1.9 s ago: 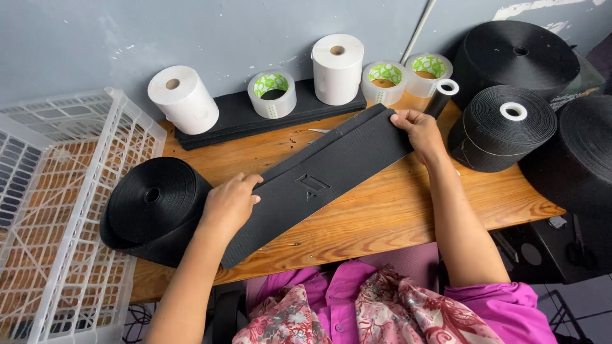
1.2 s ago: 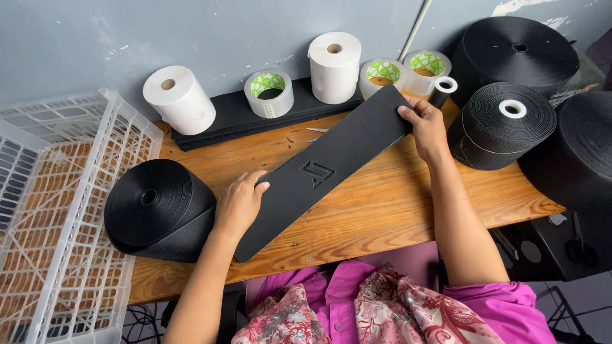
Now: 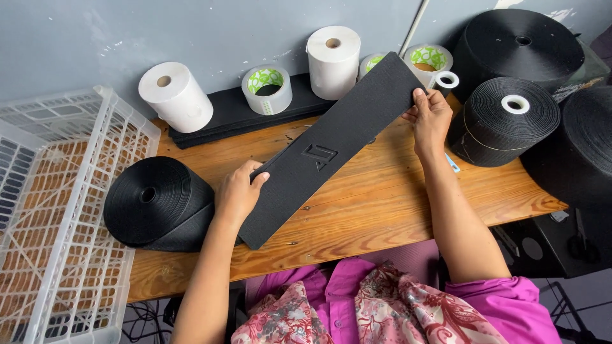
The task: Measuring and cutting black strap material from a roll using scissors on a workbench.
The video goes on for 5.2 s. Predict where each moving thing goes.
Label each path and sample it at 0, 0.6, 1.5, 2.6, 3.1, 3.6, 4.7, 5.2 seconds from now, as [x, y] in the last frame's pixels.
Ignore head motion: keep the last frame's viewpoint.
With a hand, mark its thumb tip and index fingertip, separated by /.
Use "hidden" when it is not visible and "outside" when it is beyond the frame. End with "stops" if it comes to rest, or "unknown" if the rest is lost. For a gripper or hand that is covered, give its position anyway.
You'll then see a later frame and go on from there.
black strap piece with embossed logo: [323, 153] [333, 152] [338, 153] [340, 148] [339, 149] [337, 152] stops
left hand: [264, 175]/[262, 169] [261, 180]/[255, 177] [268, 179]/[263, 175] [267, 180]/[260, 176] [266, 182]/[261, 175] [262, 184]/[261, 176] [264, 190]/[261, 176] [263, 192]/[262, 177]
right hand: [419, 90]/[415, 97] [427, 92]/[420, 96] [428, 95]/[422, 99] [435, 86]/[431, 85] [425, 89]/[429, 85] [423, 94]/[434, 84] [428, 94]/[433, 87] [427, 95]/[434, 81]

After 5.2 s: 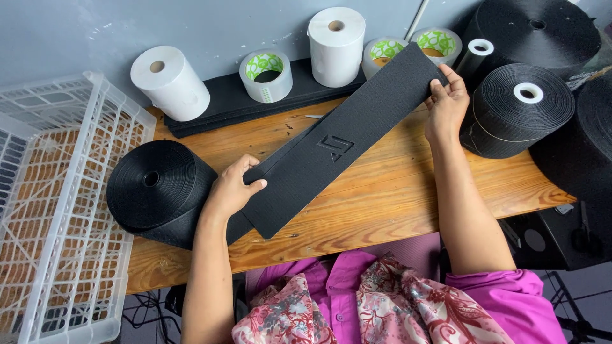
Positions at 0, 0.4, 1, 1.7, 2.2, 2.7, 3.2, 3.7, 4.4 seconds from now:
left hand: [263, 183]/[261, 167] [264, 183]/[262, 164] [262, 172]/[259, 164] [255, 165]/[257, 165] [255, 167]/[256, 164] [254, 170]/[257, 166] [259, 168]/[261, 162] [269, 164]/[262, 163] [266, 164]/[258, 164]
right hand: [434, 81]/[442, 67] [437, 79]/[442, 67] [442, 78]/[445, 68] [439, 81]/[443, 71] [433, 86]/[435, 73] [427, 84]/[428, 74] stops

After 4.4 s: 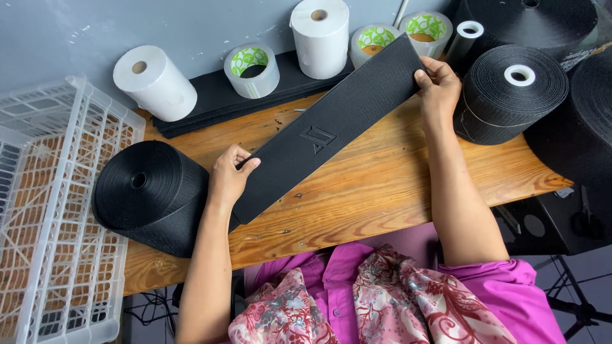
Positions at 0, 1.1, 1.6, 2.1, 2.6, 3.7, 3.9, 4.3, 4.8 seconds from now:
right hand: [417, 71]/[420, 58] [419, 70]/[419, 60] [417, 69]/[420, 62] [416, 71]/[416, 59] [415, 64]/[424, 71] [422, 63]/[439, 78] [424, 62]/[441, 77] [424, 62]/[441, 75] [421, 59]/[425, 64]

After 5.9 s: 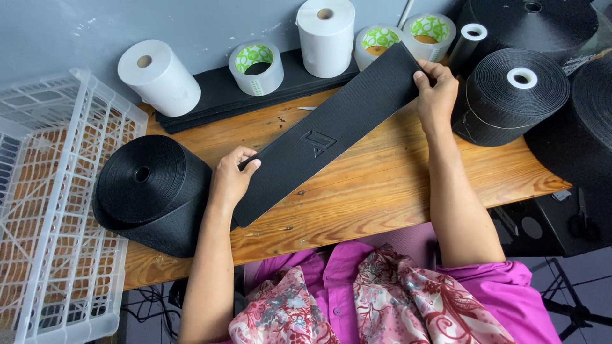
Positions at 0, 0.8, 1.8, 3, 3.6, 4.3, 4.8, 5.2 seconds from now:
black strap piece with embossed logo: [321, 140] [324, 126] [335, 116] [335, 125] [335, 126] stops
roll of black strap with loose end: [152, 192] [146, 184] [152, 166] [150, 168] stops
left hand: [257, 163]/[256, 157] [334, 54]/[316, 15] [354, 41]/[356, 39] [356, 46]/[354, 40] [354, 45]/[355, 40] [354, 47]/[348, 44] stops
right hand: [417, 73]/[420, 60] [391, 33]/[381, 22] [381, 58]/[389, 42] [394, 46]/[394, 42] [393, 50]/[393, 44] [378, 60]/[384, 51] [389, 55]/[393, 59] [389, 52]/[392, 53]

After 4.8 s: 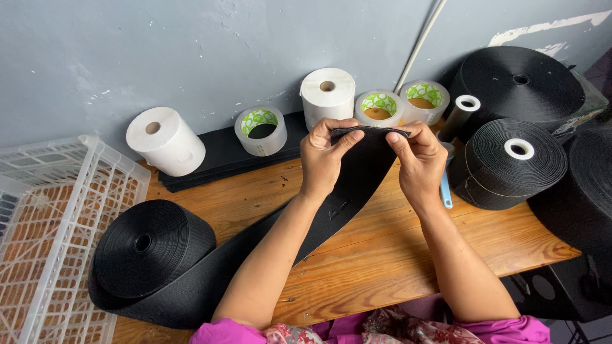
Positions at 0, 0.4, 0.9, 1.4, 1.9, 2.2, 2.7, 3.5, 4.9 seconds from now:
black strap piece with embossed logo: [339, 203] [338, 203] [340, 203] [340, 202] [338, 202] [340, 203] [344, 199] [346, 198] [348, 193]
roll of black strap with loose end: [153, 250] [151, 251] [153, 251] [153, 252] [149, 252] [145, 256] [144, 263] [145, 262] [152, 259]
left hand: [360, 130]/[353, 126] [361, 130]/[354, 124] [362, 131]/[356, 125] [360, 130]/[354, 123] [372, 136]/[367, 130] [379, 140]/[368, 104] [277, 229]/[266, 204] [249, 249]/[249, 237] [250, 250]/[251, 238]
right hand: [390, 132]/[393, 135] [390, 131]/[393, 131] [391, 131]/[393, 130] [390, 131]/[393, 127] [369, 140]/[377, 125] [384, 129]/[391, 122] [419, 111]/[424, 113] [423, 120]/[426, 120] [425, 121]/[428, 120]

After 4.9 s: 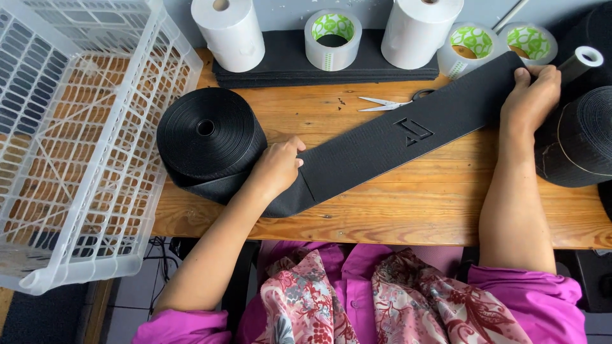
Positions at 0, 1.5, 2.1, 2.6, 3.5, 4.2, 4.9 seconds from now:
black strap piece with embossed logo: [412, 131] [435, 126] [440, 129] [441, 128] [448, 128] [444, 130] [445, 133]
roll of black strap with loose end: [211, 142] [217, 143] [220, 142] [216, 143] [191, 134] stops
left hand: [299, 163]/[302, 151] [320, 154]/[331, 153] [322, 154]/[319, 139] [271, 162]/[277, 161] [320, 156]/[318, 154] [319, 153]/[321, 151] [321, 152]/[323, 151]
right hand: [523, 71]/[528, 70] [529, 59]/[563, 24] [336, 199]/[333, 169] [336, 198]/[334, 168] [336, 196]/[336, 167] [337, 196]/[336, 165] [346, 192]/[337, 167]

